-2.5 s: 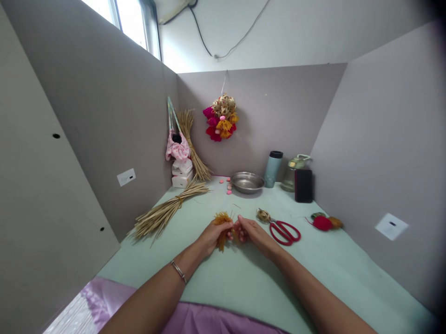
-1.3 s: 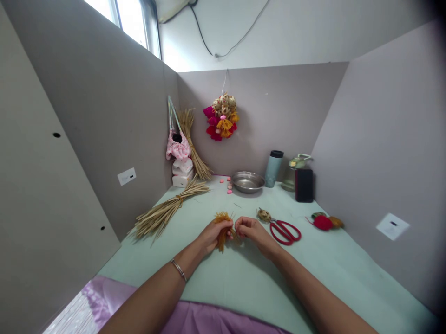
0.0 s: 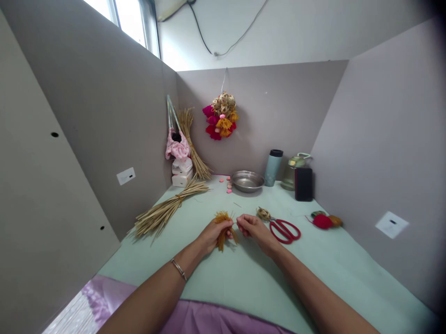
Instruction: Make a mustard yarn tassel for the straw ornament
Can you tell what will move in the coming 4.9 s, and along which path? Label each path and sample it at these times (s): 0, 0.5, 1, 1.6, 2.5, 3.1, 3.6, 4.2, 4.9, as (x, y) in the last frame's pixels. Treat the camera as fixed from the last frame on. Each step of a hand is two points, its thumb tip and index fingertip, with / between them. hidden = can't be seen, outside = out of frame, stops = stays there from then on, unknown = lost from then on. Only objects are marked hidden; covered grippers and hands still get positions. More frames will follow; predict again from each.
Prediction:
right hand: (236, 218)/(241, 229) (236, 221)/(239, 223) (235, 222)/(238, 222) (234, 228)/(236, 225) (236, 223)/(238, 220) (237, 218)/(238, 216) (235, 223)/(237, 230) (238, 221)/(238, 224) (238, 216)/(238, 224)

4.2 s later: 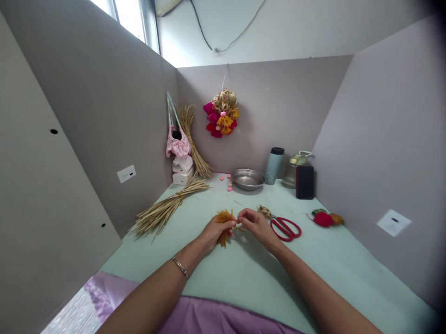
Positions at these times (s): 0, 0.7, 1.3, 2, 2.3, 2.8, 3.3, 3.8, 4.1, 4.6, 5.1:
right hand: (238, 218)/(239, 221) (239, 214)/(239, 222) (235, 218)/(239, 227) (235, 223)/(236, 224) (235, 223)/(236, 225) (236, 223)/(237, 226) (234, 223)/(235, 226) (235, 223)/(236, 226) (232, 226)/(234, 228) (238, 218)/(236, 219) (241, 224)/(240, 221)

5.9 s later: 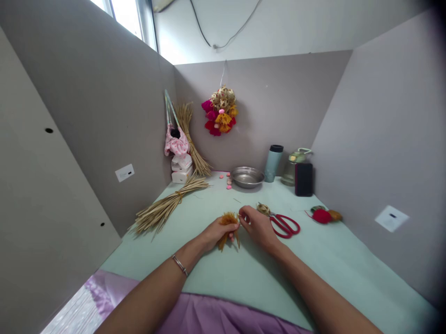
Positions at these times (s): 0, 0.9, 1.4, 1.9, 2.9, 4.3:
left hand: (240, 225)/(236, 229) (235, 216)/(232, 220) (236, 220)/(233, 221) (233, 218)/(233, 218) (235, 219)/(235, 219) (236, 219)/(235, 222)
right hand: (243, 218)/(239, 218) (234, 219)/(234, 227) (236, 219)/(237, 224) (233, 231)/(233, 233) (236, 215)/(238, 225) (236, 216)/(239, 227)

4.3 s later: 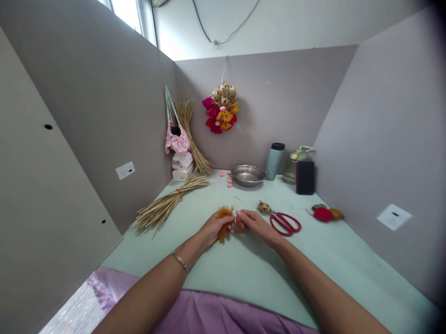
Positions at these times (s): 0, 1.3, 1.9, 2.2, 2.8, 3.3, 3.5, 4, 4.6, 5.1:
left hand: (237, 217)/(236, 220) (238, 219)/(237, 220) (235, 213)/(236, 215) (233, 211)/(237, 210) (236, 213)/(234, 215) (237, 215)/(234, 216) (237, 216)/(235, 217) (237, 215)/(235, 218) (234, 215)/(234, 219) (234, 211)/(238, 207)
right hand: (237, 213)/(240, 225) (236, 219)/(239, 222) (238, 219)/(239, 221) (238, 218)/(239, 220) (238, 214)/(240, 215) (255, 197)/(249, 200) (242, 207)/(241, 212) (237, 216)/(237, 218) (237, 219)/(237, 222) (239, 220)/(238, 221)

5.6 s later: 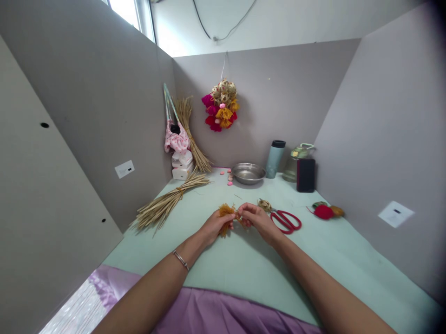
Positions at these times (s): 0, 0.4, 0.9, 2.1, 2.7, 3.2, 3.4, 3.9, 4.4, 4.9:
mustard yarn tassel bundle: (226, 218) (226, 219) (226, 220) (224, 220) (231, 212) (234, 211) (235, 212) (231, 231) (230, 222) (227, 218)
left hand: (238, 214)/(238, 215) (238, 218)/(237, 217) (237, 220)/(237, 220) (230, 208)/(227, 209) (232, 210)/(231, 206) (230, 211)/(227, 205) (226, 208)/(223, 204) (235, 216)/(241, 207) (239, 221)/(238, 214) (236, 215)/(235, 213)
right hand: (238, 212)/(239, 214) (240, 206)/(241, 214) (236, 216)/(242, 224) (233, 219)/(236, 222) (240, 213)/(243, 216) (240, 213)/(244, 217) (240, 214)/(244, 217) (233, 225)/(236, 228) (235, 214)/(237, 220) (235, 212)/(237, 219)

